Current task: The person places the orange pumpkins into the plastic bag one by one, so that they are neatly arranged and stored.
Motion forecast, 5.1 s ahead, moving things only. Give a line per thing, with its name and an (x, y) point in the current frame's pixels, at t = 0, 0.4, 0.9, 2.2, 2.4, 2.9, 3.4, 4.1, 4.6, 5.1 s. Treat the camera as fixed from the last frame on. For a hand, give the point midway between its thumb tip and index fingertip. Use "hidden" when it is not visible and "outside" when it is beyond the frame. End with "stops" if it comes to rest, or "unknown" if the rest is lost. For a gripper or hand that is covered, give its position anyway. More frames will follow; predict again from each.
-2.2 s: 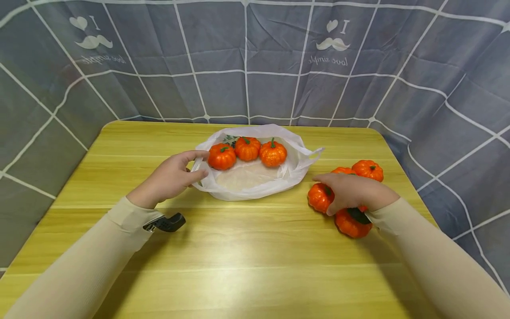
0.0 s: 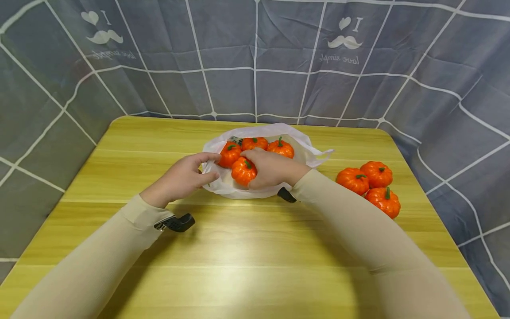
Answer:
small orange pumpkin: (352, 182) (352, 182) (352, 182) (352, 182) (352, 182) (356, 184) (351, 183) (348, 183) (345, 182) (340, 182)
left hand: (217, 167) (221, 168) (220, 169) (219, 170) (219, 171) (221, 172) (221, 174) (222, 175) (223, 177) (230, 185)
right hand: (240, 171) (240, 171) (254, 165) (326, 170) (332, 172) (339, 179) (336, 183) (336, 183) (334, 180) (329, 181)

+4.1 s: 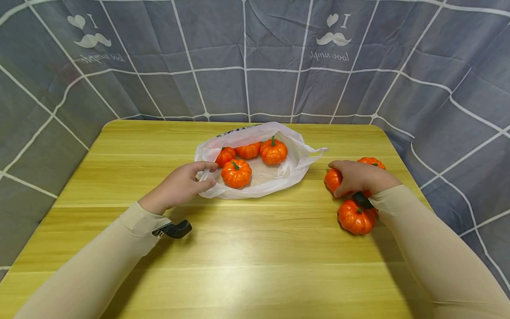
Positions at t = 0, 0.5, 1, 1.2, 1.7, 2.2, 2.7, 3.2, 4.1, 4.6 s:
small orange pumpkin: (338, 180) (336, 179) (331, 180) (328, 179) (319, 156) (267, 163) (251, 166) (252, 168) stops
small orange pumpkin: (356, 216) (356, 216) (356, 216) (356, 216) (356, 216) (356, 216) (356, 216) (356, 216) (346, 213) (334, 206)
left hand: (214, 175) (215, 177) (222, 186) (223, 184) (211, 176) (208, 171) (208, 170) (203, 169) stops
right hand: (329, 180) (328, 178) (322, 178) (320, 177) (311, 158) (260, 164) (245, 165) (257, 167) (346, 214) (330, 208)

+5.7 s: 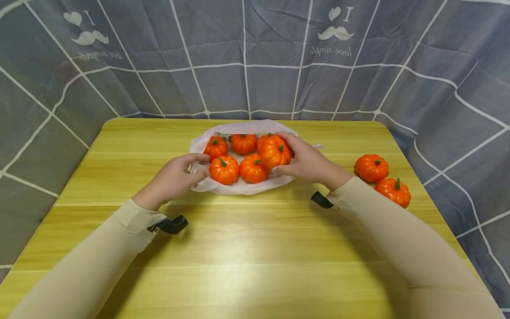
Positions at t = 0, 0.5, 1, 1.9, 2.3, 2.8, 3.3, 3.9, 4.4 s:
small orange pumpkin: (274, 152) (280, 160) (282, 166) (274, 168) stops
small orange pumpkin: (371, 167) (371, 167) (371, 167) (371, 167) (371, 167) (367, 167) (363, 167) (362, 162) (338, 149)
right hand: (270, 153) (277, 160) (279, 166) (288, 153) (358, 135) (360, 161) (363, 168) (359, 163) (334, 150)

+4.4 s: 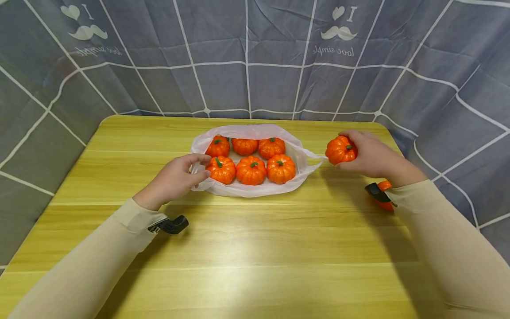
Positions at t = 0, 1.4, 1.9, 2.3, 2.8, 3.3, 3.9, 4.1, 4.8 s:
small orange pumpkin: (341, 151) (283, 160) (278, 161) (276, 161) (265, 153) (237, 151) (231, 152) stops
right hand: (336, 151) (277, 160) (272, 160) (270, 159) (259, 153) (233, 149) stops

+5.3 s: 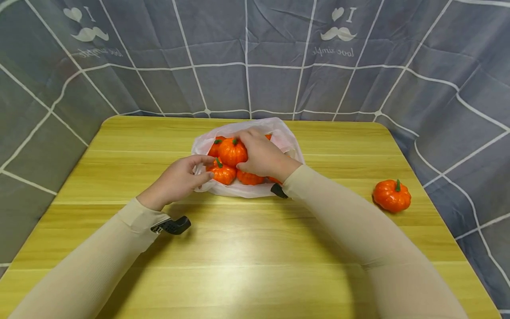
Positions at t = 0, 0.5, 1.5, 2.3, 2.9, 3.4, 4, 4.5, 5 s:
small orange pumpkin: (392, 196) (392, 196) (392, 196) (389, 195) (370, 179) (312, 154) (280, 144) (277, 145) (272, 145)
right hand: (232, 153) (234, 151) (326, 157) (378, 183) (366, 177) (310, 152) (276, 141) (274, 145) (268, 143)

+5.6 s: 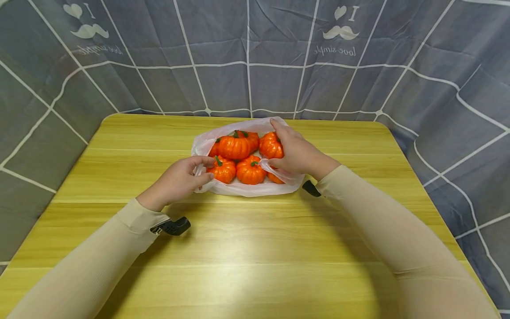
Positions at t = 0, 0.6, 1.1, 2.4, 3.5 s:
small orange pumpkin: (272, 145) (272, 145) (272, 144) (260, 144) (265, 147)

